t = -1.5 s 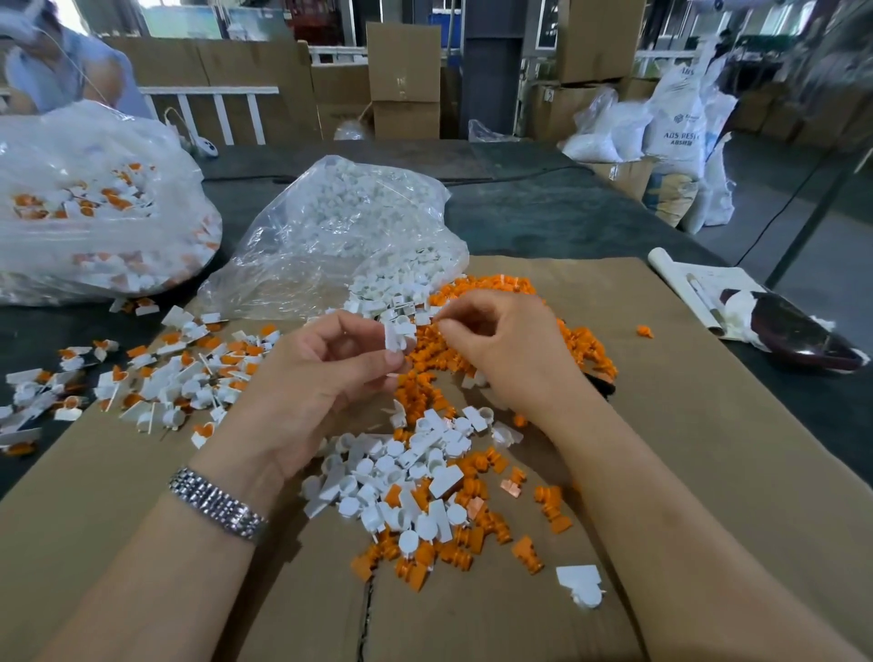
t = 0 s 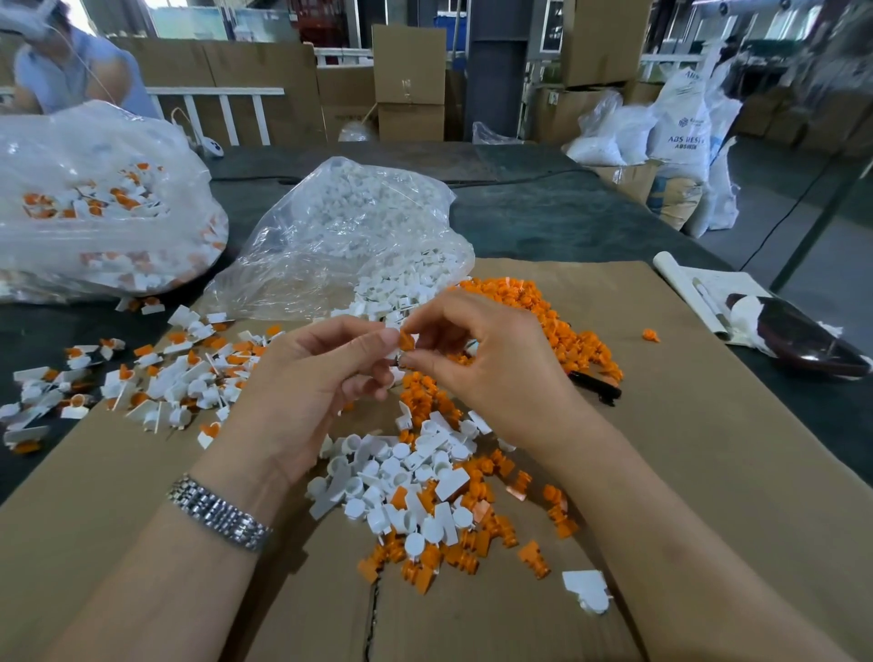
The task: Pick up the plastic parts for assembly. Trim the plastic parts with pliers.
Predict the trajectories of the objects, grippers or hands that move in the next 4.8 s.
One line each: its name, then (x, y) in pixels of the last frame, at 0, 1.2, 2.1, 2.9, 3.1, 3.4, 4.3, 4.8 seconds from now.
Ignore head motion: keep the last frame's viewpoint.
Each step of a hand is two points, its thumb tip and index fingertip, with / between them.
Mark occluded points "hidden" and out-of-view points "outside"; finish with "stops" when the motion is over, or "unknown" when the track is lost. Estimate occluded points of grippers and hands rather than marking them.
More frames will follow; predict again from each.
pliers with taped red and black handles: (584, 382) (584, 382) (503, 344) (445, 357) (437, 358) (438, 353) (484, 355) (581, 383)
white plastic part: (393, 354) (390, 334) (374, 325) (372, 312) (369, 312) (366, 311) hidden hidden
orange plastic part: (406, 341) (405, 338) (388, 329) (387, 316) (382, 314) (380, 312) hidden hidden
left hand: (397, 336)/(398, 337) (399, 347)/(397, 339) (385, 335)/(381, 330) (380, 322)/(375, 321) (381, 322)/(372, 322) (364, 314)/(368, 316) (387, 353)/(376, 367) (401, 345)/(386, 361)
right hand: (406, 358)/(408, 326) (408, 351)/(404, 323) (498, 364)/(528, 369) (401, 357)/(443, 406) (388, 357)/(446, 399) (400, 351)/(442, 407) (457, 363)/(502, 340) (433, 389)/(445, 390)

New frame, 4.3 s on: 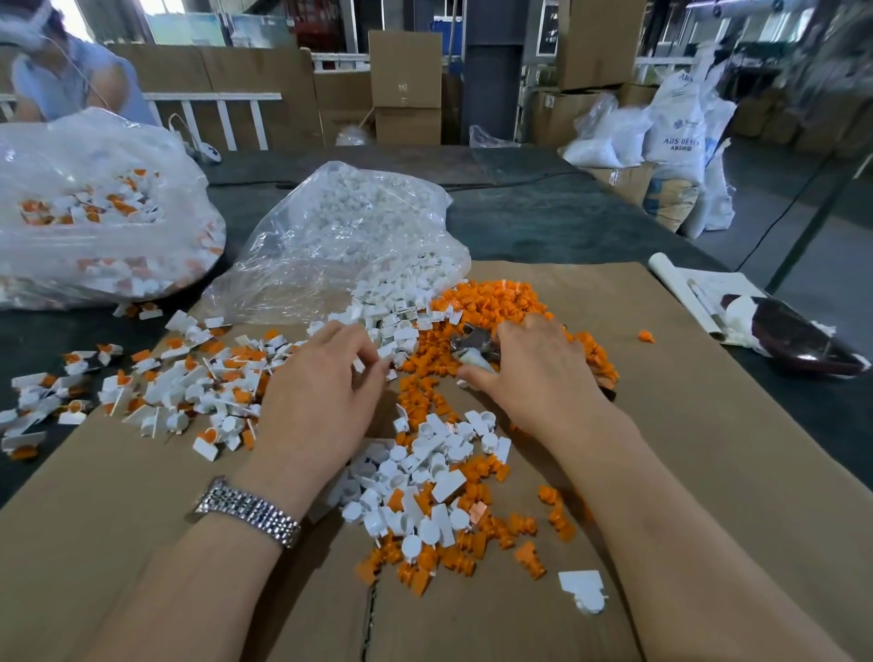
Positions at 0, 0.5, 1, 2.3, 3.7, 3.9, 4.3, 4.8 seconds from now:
pliers with taped red and black handles: (480, 358) (575, 385) (575, 385) (575, 385) (497, 379) (490, 376) (499, 329) (453, 358)
white plastic part: hidden (392, 351) hidden (395, 347) (376, 334) (371, 330) (365, 324) (380, 323)
orange plastic part: hidden hidden hidden (402, 344) (390, 339) (383, 334) (377, 323) (390, 323)
left hand: (384, 356)/(373, 370) (398, 348)/(383, 364) (412, 345)/(401, 351) (395, 353)/(389, 350) (386, 349)/(385, 346) (378, 339)/(376, 335) (374, 324)/(376, 324) (385, 322)/(382, 328)
right hand: (454, 365)/(499, 343) (429, 391)/(442, 393) (414, 354)/(408, 346) (401, 355)/(403, 330) (464, 353)/(494, 323) (478, 395)/(510, 358) (475, 337)/(486, 364) (424, 365)/(447, 401)

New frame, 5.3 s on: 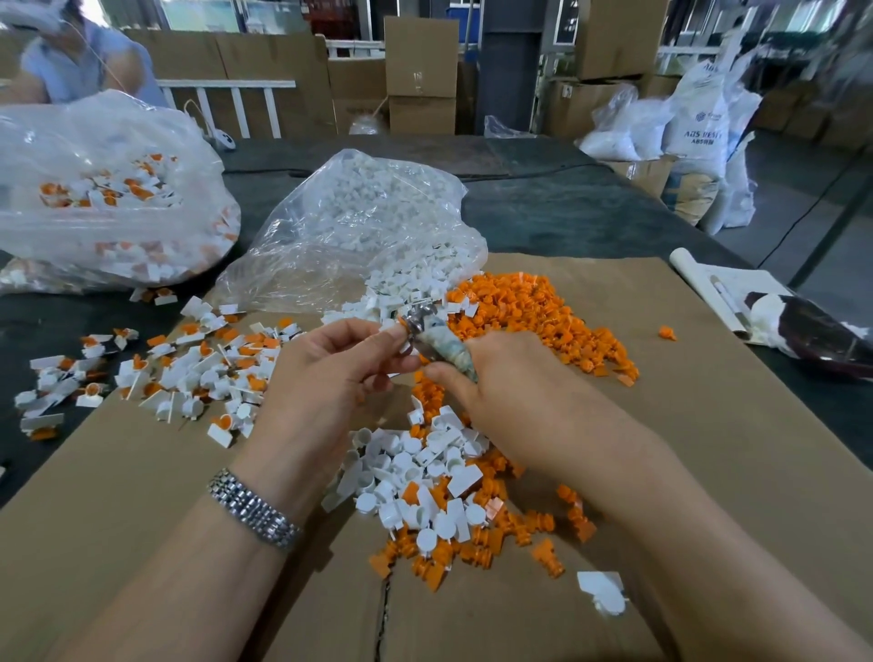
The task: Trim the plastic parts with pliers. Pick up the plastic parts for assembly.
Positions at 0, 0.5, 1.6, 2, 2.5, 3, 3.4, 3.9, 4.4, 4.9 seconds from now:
pliers with taped red and black handles: (456, 355) (507, 318) (549, 359) stops
white plastic part: (391, 325) (304, 309) hidden hidden hidden hidden hidden hidden hidden hidden
orange plastic part: (402, 324) (316, 311) hidden hidden hidden hidden hidden hidden hidden hidden
white plastic part: hidden hidden (411, 345) (408, 347) (393, 331) (392, 325) (392, 328) (401, 329) (395, 326) (401, 330)
left hand: (405, 328)/(405, 338) (291, 315)/(290, 311) (407, 340)/(410, 330) (404, 351)/(411, 330) (386, 331)/(392, 319) (383, 327)/(397, 309) (383, 334)/(399, 311) (394, 338)/(406, 316) (388, 330)/(403, 307) (391, 315)/(411, 313)
right hand: (419, 361)/(461, 392) (470, 324)/(508, 345) (431, 382)/(430, 365) (437, 372)/(432, 362) (421, 376)/(411, 364) (415, 380)/(395, 377) (420, 362)/(415, 359) (429, 317)/(426, 320) (407, 336)/(420, 317) (418, 341)/(420, 319)

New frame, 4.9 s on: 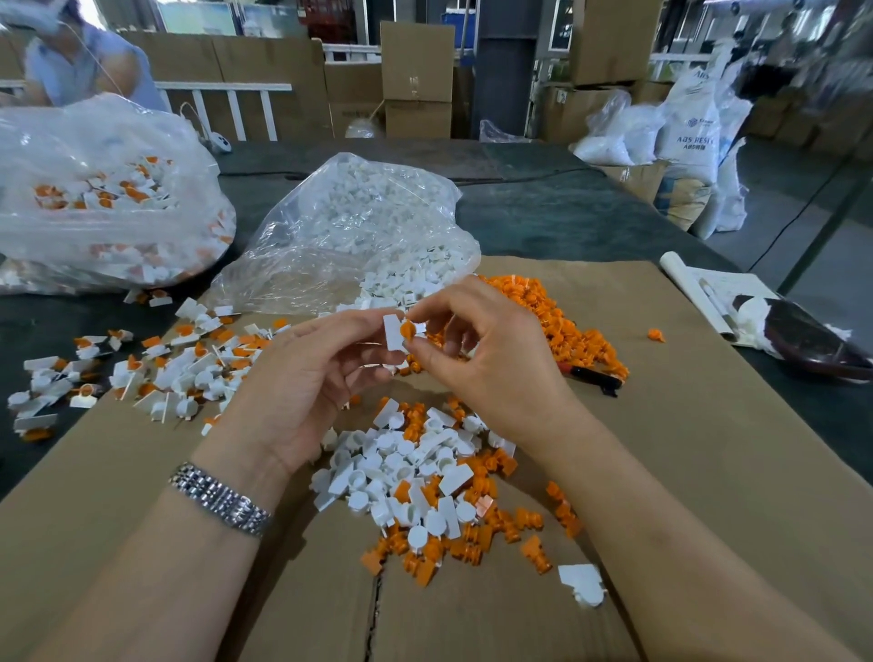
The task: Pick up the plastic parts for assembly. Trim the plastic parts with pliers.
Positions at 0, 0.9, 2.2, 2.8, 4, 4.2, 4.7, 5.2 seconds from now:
pliers with taped red and black handles: (573, 370) (573, 370) (518, 309) (456, 351) (456, 343) (452, 343) (433, 344) (498, 299)
white plastic part: (394, 332) (395, 350) (369, 310) (388, 311) (385, 310) (383, 311) (380, 317) hidden
orange plastic part: (408, 329) hidden (384, 311) (401, 311) (402, 312) (400, 312) (393, 315) hidden
left hand: (384, 317)/(404, 315) (396, 337)/(399, 332) (377, 314)/(377, 307) (394, 317)/(395, 315) (394, 318)/(390, 316) (393, 318)/(389, 318) (389, 325)/(389, 322) (327, 313)/(338, 309)
right hand: (411, 342)/(412, 321) (403, 344)/(403, 320) (490, 313)/(487, 335) (409, 352)/(449, 399) (412, 342)/(444, 398) (406, 341)/(444, 402) (384, 342)/(446, 388) (471, 297)/(498, 342)

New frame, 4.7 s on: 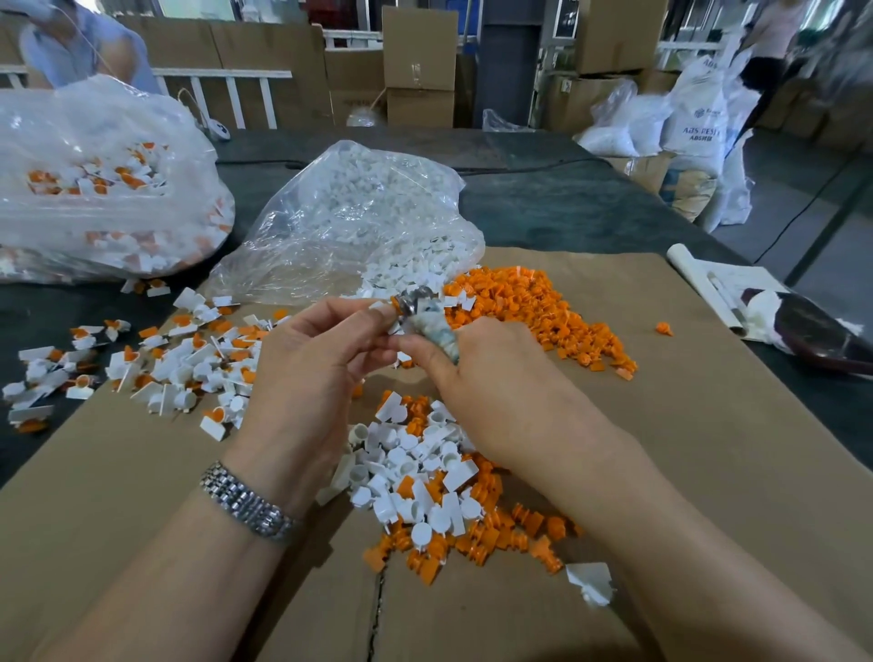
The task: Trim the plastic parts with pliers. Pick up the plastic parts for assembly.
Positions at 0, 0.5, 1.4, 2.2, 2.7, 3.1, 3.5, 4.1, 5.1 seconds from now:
pliers with taped red and black handles: (439, 336) (507, 289) (600, 367) (600, 367) (600, 367) (600, 367) (600, 367) (600, 367) (511, 364)
white plastic part: hidden hidden hidden (419, 343) (415, 338) (414, 339) (411, 346) (407, 322) (391, 330)
orange plastic part: hidden hidden hidden hidden hidden (426, 329) (423, 360) (420, 321) (402, 326)
left hand: (392, 315)/(392, 313) (327, 303)/(339, 299) (404, 361)/(417, 353) (427, 349)/(440, 334) (420, 346)/(420, 308) (417, 353)/(423, 295) (411, 351)/(422, 283) (399, 324)/(403, 328) (399, 335)/(394, 327)
right hand: (386, 333)/(450, 381) (476, 288)/(503, 334) (453, 387)/(445, 378) (435, 338)/(420, 326) (462, 292)/(454, 294) (434, 321)/(436, 329) (422, 334)/(432, 342) (408, 336)/(426, 313) (481, 373)/(527, 342)

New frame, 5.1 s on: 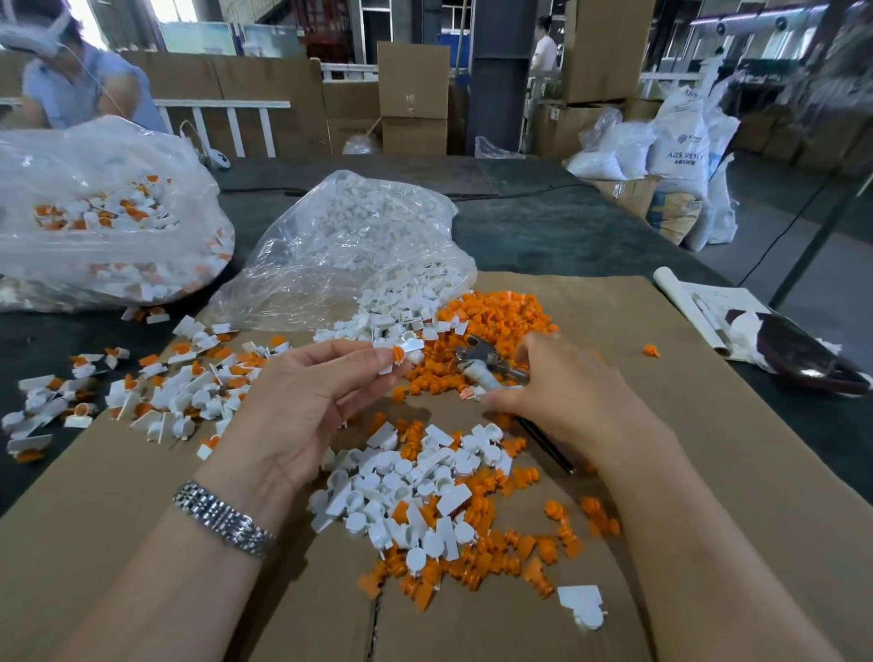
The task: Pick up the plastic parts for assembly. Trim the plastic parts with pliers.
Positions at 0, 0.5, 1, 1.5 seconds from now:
pliers with taped red and black handles: (502, 389) (503, 329) (456, 363) (443, 364)
white plastic part: (386, 358) (385, 345) (385, 334) (385, 335)
orange plastic part: (397, 354) (397, 341) stops
left hand: (393, 362)/(389, 355) (391, 345)/(394, 344) (390, 334)/(389, 333) (392, 341)/(390, 340)
right hand: (474, 398)/(518, 366) (491, 347)/(501, 366) (432, 375)/(451, 413) (406, 371)/(442, 412)

